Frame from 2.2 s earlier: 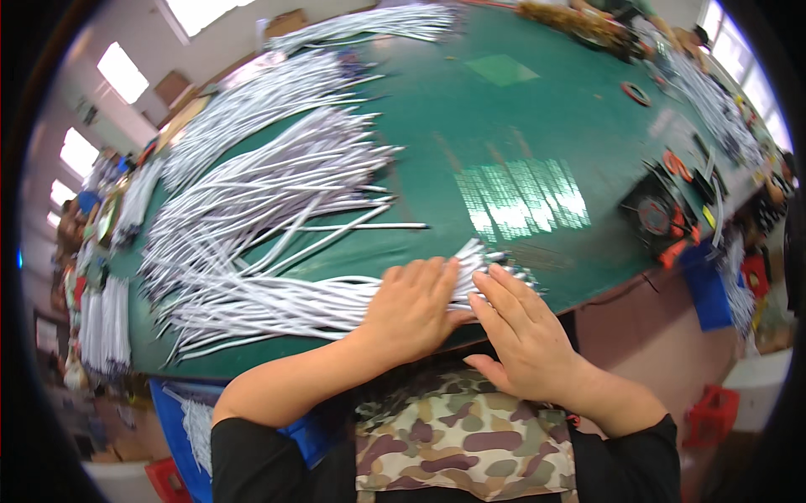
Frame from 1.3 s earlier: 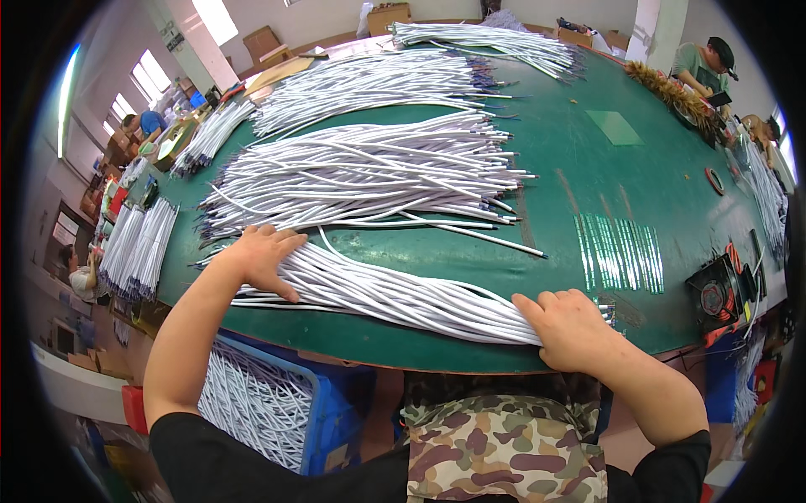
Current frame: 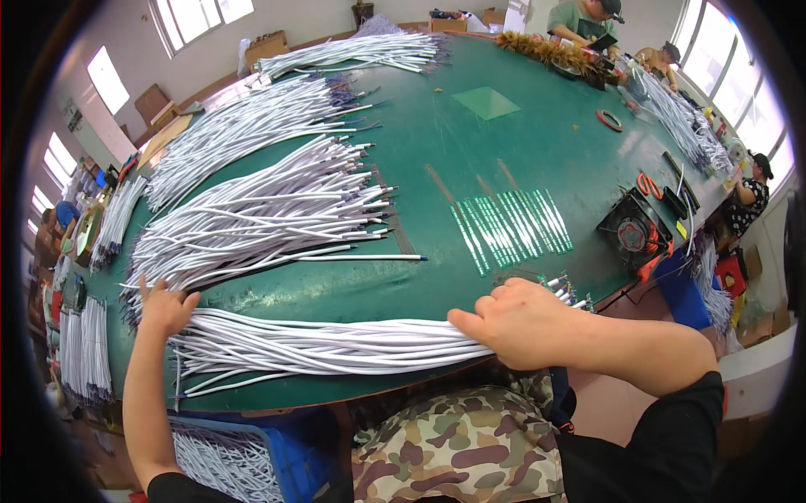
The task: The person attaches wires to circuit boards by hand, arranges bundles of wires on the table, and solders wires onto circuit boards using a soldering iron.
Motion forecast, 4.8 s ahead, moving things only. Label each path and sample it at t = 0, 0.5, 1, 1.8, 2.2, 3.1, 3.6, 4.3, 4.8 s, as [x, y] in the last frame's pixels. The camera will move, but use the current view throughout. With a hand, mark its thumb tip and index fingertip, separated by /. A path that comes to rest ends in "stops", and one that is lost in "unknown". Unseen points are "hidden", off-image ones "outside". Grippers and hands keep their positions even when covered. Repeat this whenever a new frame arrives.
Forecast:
bundle of white wires with circuit boards: [346, 346] [335, 351] [370, 370] [368, 375] [331, 367] [334, 147] [344, 164] [349, 144] [349, 144]
left hand: [194, 298]/[181, 303] [231, 362]/[221, 305] [280, 391]/[291, 349] [262, 414]/[269, 378] [225, 398]/[233, 374] [254, 178]/[262, 161] [252, 193]/[260, 180] [272, 224]/[280, 164] [320, 250]/[307, 203]
right hand: [496, 337]/[462, 317] [509, 346]/[470, 320] [519, 352]/[478, 329] [510, 337]/[471, 320] [494, 335]/[453, 316] [431, 137]/[415, 127] [451, 155]/[428, 142] [454, 154]/[439, 116] [466, 301]/[457, 265]

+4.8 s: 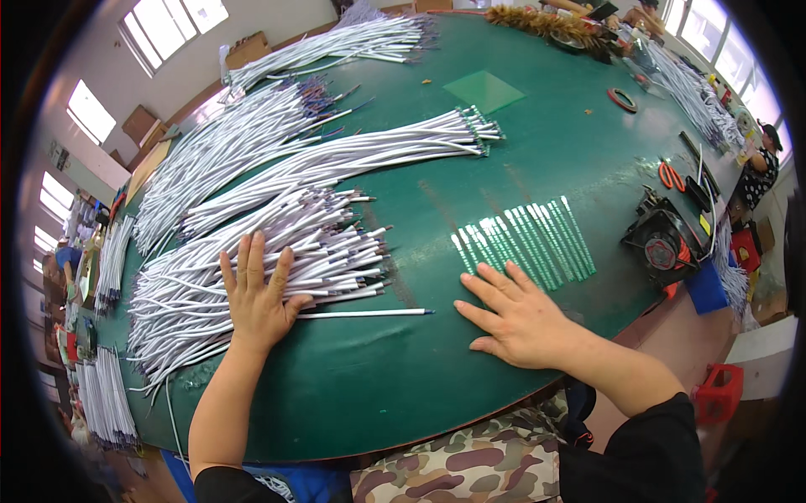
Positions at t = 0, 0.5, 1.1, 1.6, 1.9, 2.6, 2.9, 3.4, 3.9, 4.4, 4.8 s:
orange soldering gun: [696, 249] [696, 249] [696, 249] [683, 260] [691, 255] [733, 331] [688, 315] [623, 285] [618, 276] [603, 250] [601, 203]
single white wire: hidden hidden hidden hidden hidden [249, 333] [283, 363] [321, 349] [317, 348] [296, 340] [299, 321]
left hand: [308, 297]/[285, 246] [282, 317]/[258, 281] [185, 387]/[166, 376] [208, 373]/[201, 365] [254, 372]/[249, 366] [343, 279]/[349, 262] [418, 322]/[426, 302] [443, 310]/[459, 282] [439, 301]/[451, 272] [431, 281]/[429, 244] [431, 261]/[439, 248]
right hand: [474, 343]/[462, 302] [491, 341]/[485, 308] [563, 404]/[560, 398] [684, 265]/[679, 280] [684, 259]/[675, 258] [698, 365]/[697, 334] [657, 367]/[648, 328] [613, 352]/[599, 314] [604, 348]/[591, 319] [604, 332]/[588, 301] [621, 299]/[609, 262]

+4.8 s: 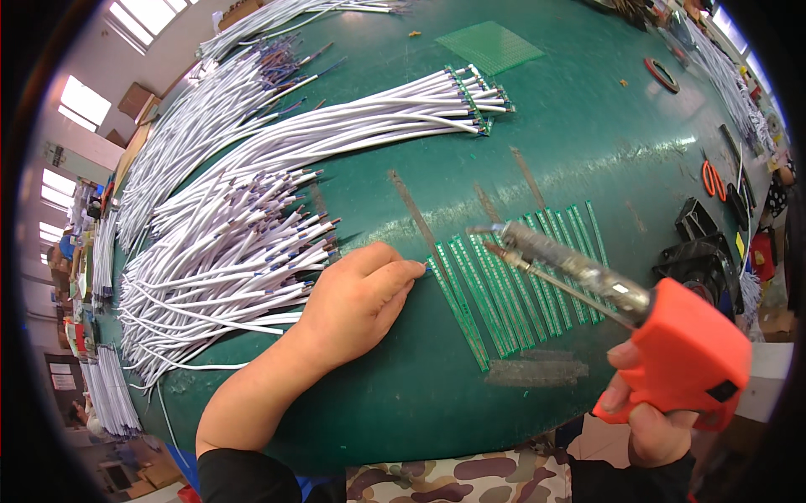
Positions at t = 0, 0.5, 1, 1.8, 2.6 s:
orange soldering gun: [674, 340] [589, 311] [533, 303] [530, 316] [536, 323]
single white wire: [242, 366] [250, 353] stops
right hand: [640, 411]/[643, 329] [584, 381]/[585, 333] [548, 389]/[548, 339] [541, 391]/[549, 335] [545, 391]/[557, 338]

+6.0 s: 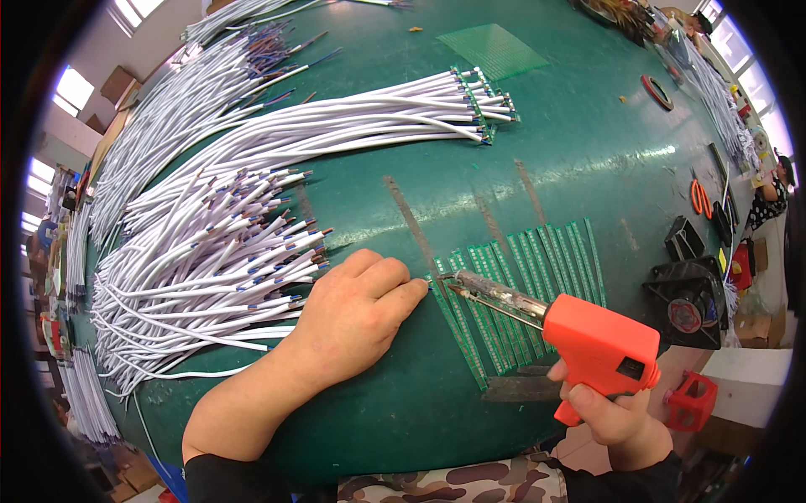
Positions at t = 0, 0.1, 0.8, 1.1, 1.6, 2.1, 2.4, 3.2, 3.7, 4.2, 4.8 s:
orange soldering gun: [586, 337] [583, 341] [585, 349] [615, 344] [607, 352] [606, 348] [607, 347] [609, 346] [611, 351] [601, 354] [595, 353]
single white wire: [233, 372] [232, 373] [238, 388] [199, 393] [199, 393] [199, 393] [199, 393] [199, 393] [278, 367] [253, 379] [253, 379]
single white wire: hidden hidden hidden hidden [190, 356] [232, 386] [194, 378] [259, 348] [263, 367] [253, 379] [251, 383]
narrow green circuit board strip: [456, 332] [456, 332] [456, 332] [456, 332] [456, 332] [456, 332] [456, 332] [456, 332] [439, 333] [449, 333] [449, 333]
left hand: [399, 303]/[421, 286] [398, 304]/[420, 286] [391, 308]/[413, 290] [255, 347]/[258, 335] [298, 349]/[324, 330] [376, 344]/[393, 305] [307, 319]/[309, 291] [396, 335]/[423, 306] [406, 373]/[446, 343] [404, 323]/[405, 302] [403, 322]/[429, 300]
right hand: [568, 398]/[565, 360] [570, 398]/[568, 349] [577, 406]/[571, 352] [600, 396]/[596, 344] [591, 405]/[593, 343] [592, 399]/[590, 350] [593, 402]/[591, 341] [593, 399]/[592, 353] [595, 402]/[598, 353] [587, 406]/[590, 354] [583, 408]/[583, 347]

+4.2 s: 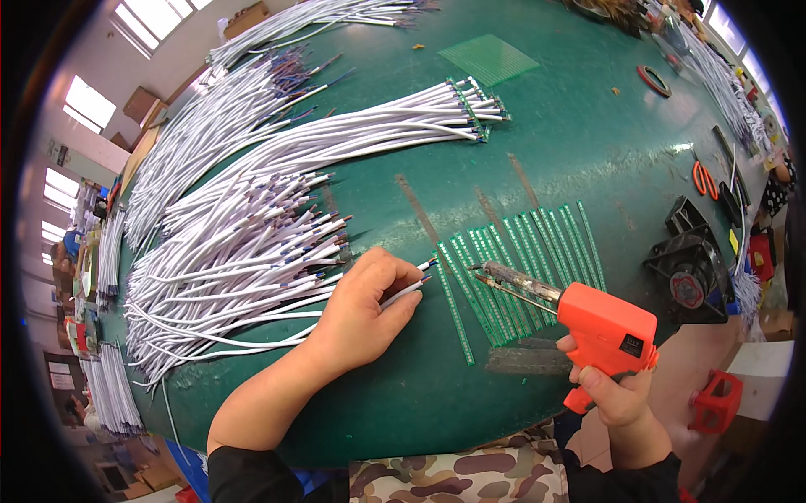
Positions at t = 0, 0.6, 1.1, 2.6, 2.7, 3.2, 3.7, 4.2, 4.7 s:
orange soldering gun: [596, 323] [589, 322] [579, 317] [547, 335] [546, 336] [543, 338] [555, 336] [550, 332] [549, 333]
single white wire: [280, 345] [285, 341] [290, 317] [312, 294] stops
left hand: [414, 298]/[415, 279] [414, 298]/[434, 276] [417, 289]/[427, 275] [412, 291]/[430, 270] stops
right hand: [585, 375]/[585, 324] [580, 376]/[579, 317] [573, 370]/[566, 317] [537, 385]/[544, 324] [536, 386]/[543, 324] [532, 385]/[541, 323] [542, 388]/[552, 330] stops

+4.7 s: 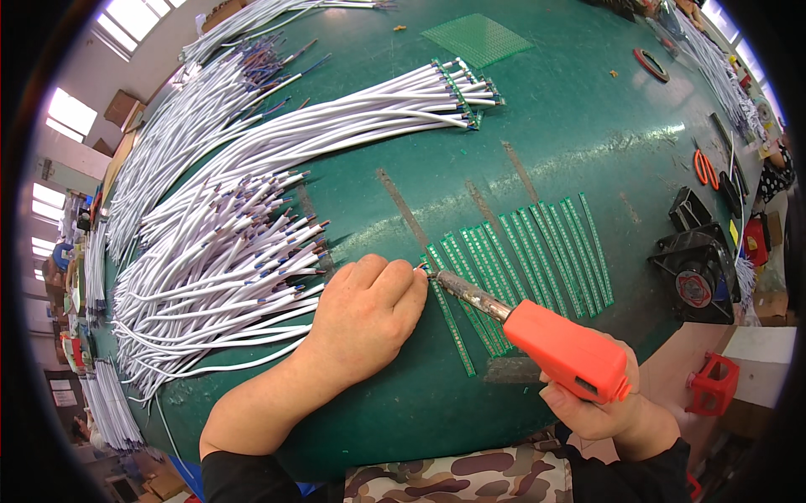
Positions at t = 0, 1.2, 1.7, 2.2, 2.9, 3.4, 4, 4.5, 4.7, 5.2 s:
orange soldering gun: [552, 342] [575, 348] [599, 343] [609, 346] [613, 348] [600, 360] [594, 364] [580, 370] [574, 372] [567, 374]
single white wire: [262, 361] [259, 370] [239, 384] [284, 385] stops
single white wire: [283, 331] [273, 346] [235, 375] [285, 370] stops
single white wire: hidden hidden [244, 339] [208, 368] [203, 368] [232, 391] [262, 380] [283, 354] stops
narrow green circuit board strip: [450, 316] [450, 316] [455, 342] stops
left hand: [405, 298]/[420, 275] [401, 300]/[416, 275] [348, 351]/[356, 334] [307, 356]/[310, 339] [292, 337]/[297, 323] [353, 347]/[397, 328] [412, 336]/[423, 312] [413, 336]/[431, 316] stops
right hand: [540, 397]/[549, 337] [555, 407]/[565, 358] [582, 398]/[580, 360] [585, 398]/[582, 360] [589, 409]/[592, 361] [574, 415]/[581, 385] [575, 419]/[572, 379] [564, 419]/[572, 372] [559, 424]/[569, 373] [553, 423]/[563, 376]

